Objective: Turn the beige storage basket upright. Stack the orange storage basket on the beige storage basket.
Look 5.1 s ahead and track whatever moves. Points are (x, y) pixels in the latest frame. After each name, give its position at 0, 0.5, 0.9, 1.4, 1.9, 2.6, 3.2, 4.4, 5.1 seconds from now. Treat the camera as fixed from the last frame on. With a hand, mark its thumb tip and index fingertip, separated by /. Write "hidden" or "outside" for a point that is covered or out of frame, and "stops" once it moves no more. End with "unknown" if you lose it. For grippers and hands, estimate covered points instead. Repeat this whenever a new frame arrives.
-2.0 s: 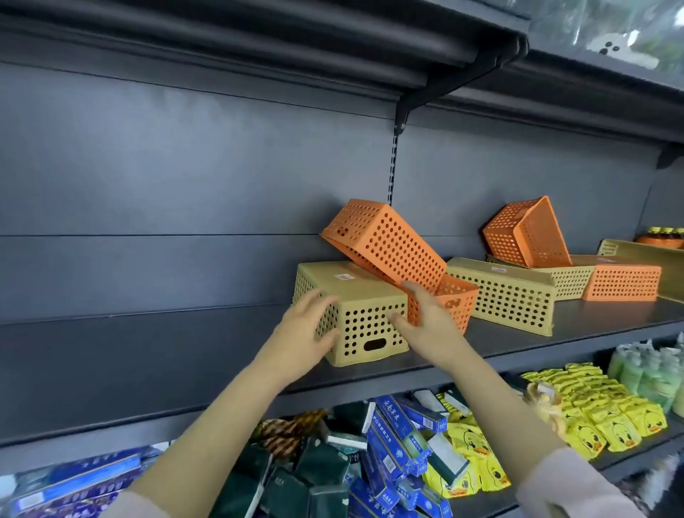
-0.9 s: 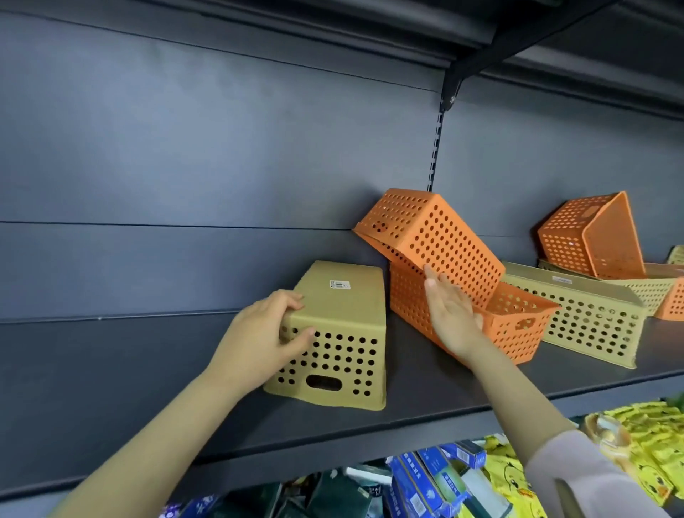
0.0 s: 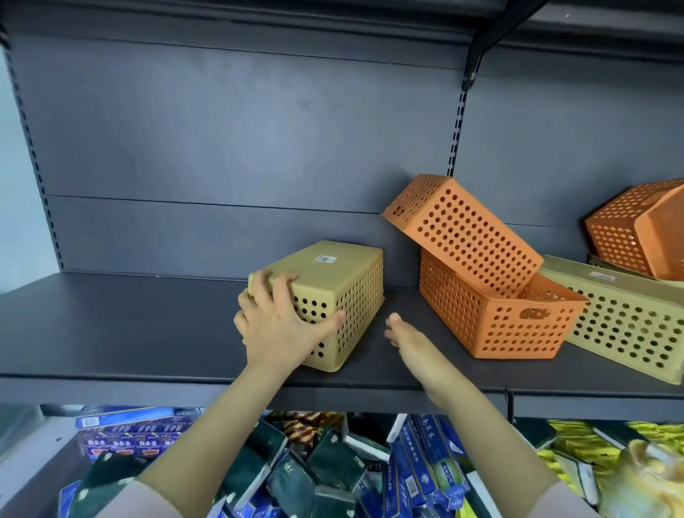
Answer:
beige perforated storage basket: (323, 299) (292, 277) (246, 273) (262, 274) (285, 285) (296, 293) stops
orange perforated storage basket: (463, 234) (463, 234) (463, 234) (463, 234) (463, 234) (444, 222) (464, 232) (406, 146) (320, 208)
left hand: (345, 313)/(294, 280) (286, 268)/(238, 251) (243, 311)/(188, 234) (206, 244)/(197, 232) (234, 262)/(232, 252) (378, 232)/(360, 201) (428, 205)/(429, 210) (356, 199)/(305, 162) (234, 219)/(223, 197)
right hand: (391, 312)/(385, 320) (320, 299)/(314, 295) (271, 253)/(273, 251) (299, 275)/(308, 275) (307, 287)/(318, 280) (463, 231)/(477, 217) (503, 231)/(507, 207) (433, 122)/(485, 131) (349, 189)/(382, 198)

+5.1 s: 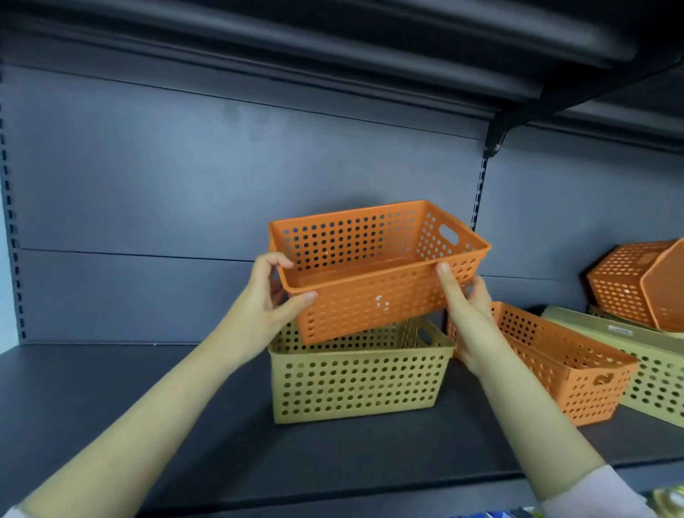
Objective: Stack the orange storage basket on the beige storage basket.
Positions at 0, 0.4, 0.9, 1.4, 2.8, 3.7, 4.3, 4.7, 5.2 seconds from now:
orange perforated storage basket: (376, 272) (365, 295) (366, 324) (364, 328) (373, 335) stops
orange perforated storage basket: (550, 363) (550, 363) (550, 363) (550, 363) (543, 376) (573, 340) (416, 260) (367, 279) (361, 303)
left hand: (306, 293)/(294, 267) (299, 297)/(289, 269) (295, 331)/(291, 305) (305, 342)/(289, 313) (538, 391)/(471, 350) (554, 383)/(516, 334) (377, 290)/(346, 268) (310, 313)/(290, 289) (307, 337)/(273, 307)
right hand: (437, 262)/(448, 264) (451, 304)/(448, 285) (428, 337)/(436, 321) (428, 345)/(447, 320) (649, 419)/(658, 379) outside/(672, 370) (497, 299)/(504, 279) (431, 308)/(444, 286) (430, 325)/(446, 306)

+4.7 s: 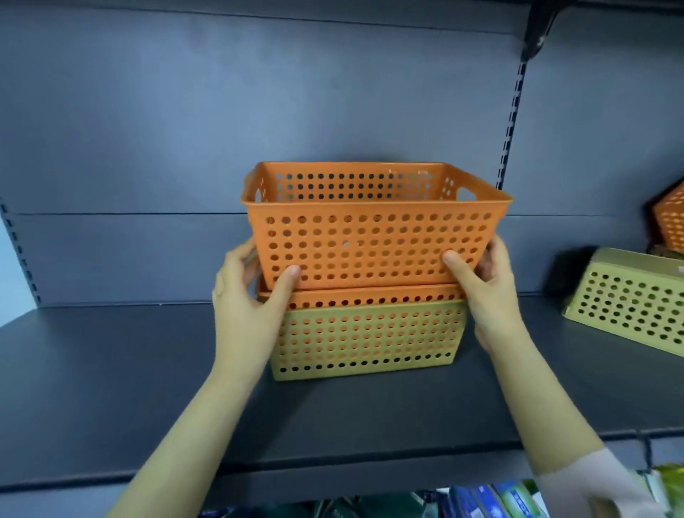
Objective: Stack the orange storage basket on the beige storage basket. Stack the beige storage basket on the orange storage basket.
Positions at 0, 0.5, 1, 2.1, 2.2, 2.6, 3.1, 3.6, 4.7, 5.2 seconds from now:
beige perforated storage basket: (368, 340) (368, 340) (382, 333) (398, 321) stops
orange perforated storage basket: (366, 296) (366, 296) (383, 292) (397, 283) stops
orange perforated storage basket: (374, 226) (369, 254) (385, 259) (397, 259) stops
beige perforated storage basket: (633, 299) (633, 299) (633, 299) (633, 299) (631, 313) (602, 317) (609, 302) (592, 285) (492, 174) (396, 210)
left hand: (293, 266)/(268, 240) (293, 294)/(255, 262) (333, 321)/(288, 264) (665, 308)/(623, 269) (669, 289)/(614, 256) (648, 279)/(574, 269) (643, 279)/(615, 263) (670, 263)/(607, 248) (581, 197)/(525, 154) (379, 238)/(348, 194)
right hand: (443, 255)/(463, 228) (441, 276)/(466, 253) (458, 275)/(481, 252) outside outside outside outside outside (681, 210)/outside (496, 246)/(554, 178)

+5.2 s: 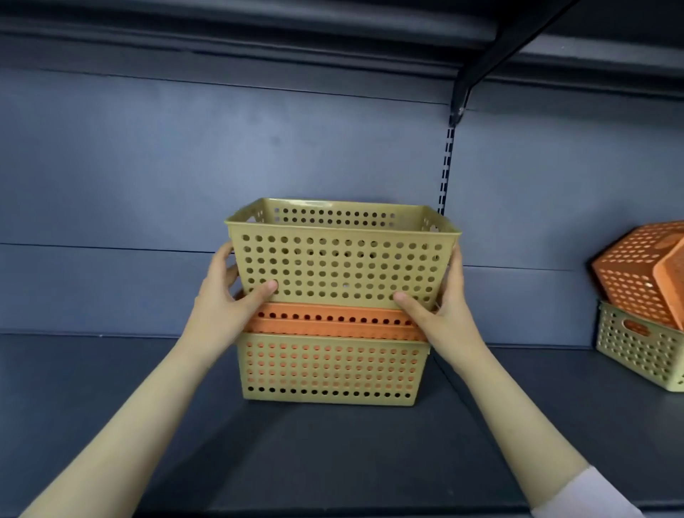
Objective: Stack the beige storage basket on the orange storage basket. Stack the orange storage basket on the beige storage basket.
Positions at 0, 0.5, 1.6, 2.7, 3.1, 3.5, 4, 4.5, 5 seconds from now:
beige perforated storage basket: (331, 370) (331, 370) (418, 378) (500, 370) stops
orange perforated storage basket: (333, 330) (333, 330) (422, 338) (491, 334) stops
orange perforated storage basket: (333, 315) (333, 315) (422, 323) (489, 320) stops
beige perforated storage basket: (342, 254) (335, 281) (429, 292) (510, 298) stops
orange perforated storage basket: (643, 273) (643, 273) (643, 273) (643, 273) (660, 278) (663, 278) (660, 236) (619, 204) (519, 207)
left hand: (277, 282)/(252, 239) (265, 286)/(238, 243) (379, 304)/(360, 290) outside/(645, 271) (678, 269)/(637, 250) (654, 247)/(632, 265) (644, 197)/(609, 214) (557, 184)/(545, 211) (467, 205)/(457, 224)
right hand: (394, 295)/(449, 233) (375, 316)/(435, 261) (492, 326)/(523, 305) outside outside outside outside outside (621, 255)/(667, 179)

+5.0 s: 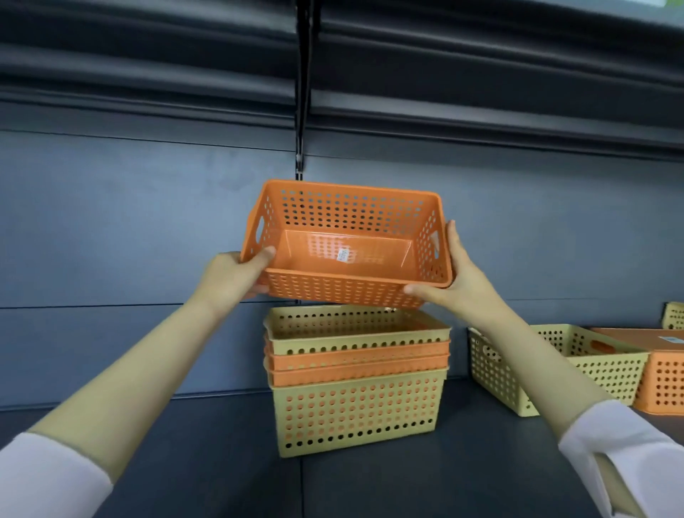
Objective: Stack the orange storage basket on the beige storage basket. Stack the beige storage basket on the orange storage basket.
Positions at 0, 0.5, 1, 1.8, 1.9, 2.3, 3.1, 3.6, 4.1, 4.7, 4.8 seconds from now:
beige perforated storage basket: (358, 411) (358, 411) (358, 411) (358, 411) (355, 414) (363, 416) (372, 412) stops
orange perforated storage basket: (358, 371) (358, 371) (358, 371) (358, 371) (350, 378) (362, 379) (373, 371) stops
orange perforated storage basket: (358, 356) (358, 356) (358, 356) (358, 356) (348, 364) (361, 364) (374, 354) stops
beige perforated storage basket: (356, 329) (356, 329) (356, 329) (356, 329) (354, 345) (361, 345) (375, 338) stops
orange perforated storage basket: (347, 246) (342, 261) (364, 287) (349, 316) (350, 317) (359, 317) (378, 316) stops
left hand: (276, 247)/(273, 266) (280, 274)/(264, 238) (312, 302)/(284, 253) (304, 332)/(282, 305) (305, 334)/(287, 314) (306, 332)/(289, 314) (390, 365)/(381, 313) (547, 425)/(532, 360) (562, 411)/(499, 359) (546, 397)/(518, 374) (538, 389)/(514, 374)
right hand: (403, 290)/(453, 216) (392, 275)/(419, 234) (415, 304)/(447, 257) (407, 333)/(426, 301) (407, 336)/(427, 307) (415, 334)/(435, 308) (483, 337)/(490, 309) (621, 389)/(639, 363) (617, 388)/(641, 356) (629, 396)/(631, 373) (633, 394)/(634, 376)

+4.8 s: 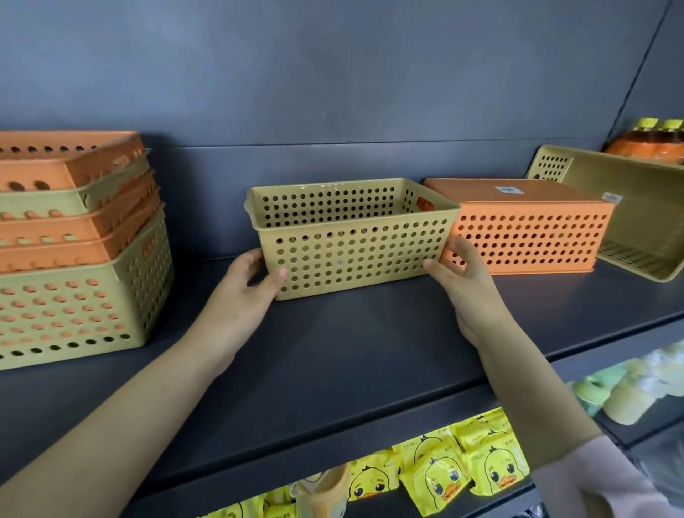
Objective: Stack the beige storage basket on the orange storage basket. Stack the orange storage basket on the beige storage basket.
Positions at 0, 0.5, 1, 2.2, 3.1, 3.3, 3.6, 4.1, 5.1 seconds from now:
beige perforated storage basket: (77, 310) (77, 310) (77, 310) (77, 310) (77, 310) (89, 321) (120, 319) (146, 278) (146, 278)
orange perforated storage basket: (69, 254) (69, 254) (69, 254) (69, 254) (69, 254) (81, 269) (110, 269) (147, 226) (147, 226)
orange perforated storage basket: (66, 228) (66, 228) (66, 228) (66, 228) (66, 228) (77, 247) (106, 247) (146, 204) (146, 204)
beige perforated storage basket: (62, 201) (62, 201) (62, 201) (62, 201) (62, 201) (30, 223) outside outside hidden
orange perforated storage basket: (62, 160) (62, 160) (62, 160) (62, 160) (62, 160) (25, 195) outside outside hidden
beige perforated storage basket: (351, 237) (342, 245) (359, 205) outside outside outside outside outside hidden
left hand: (285, 267)/(275, 248) (294, 289)/(245, 259) (296, 257)/(267, 207) outside outside outside outside outside (471, 232)/(440, 186)
right hand: (424, 262)/(440, 239) (410, 272)/(437, 252) (419, 254)/(434, 232) outside outside/(41, 90) (7, 166)/(58, 116) (18, 161)/(74, 117) (73, 150)/(99, 77) (549, 222)/(555, 202)

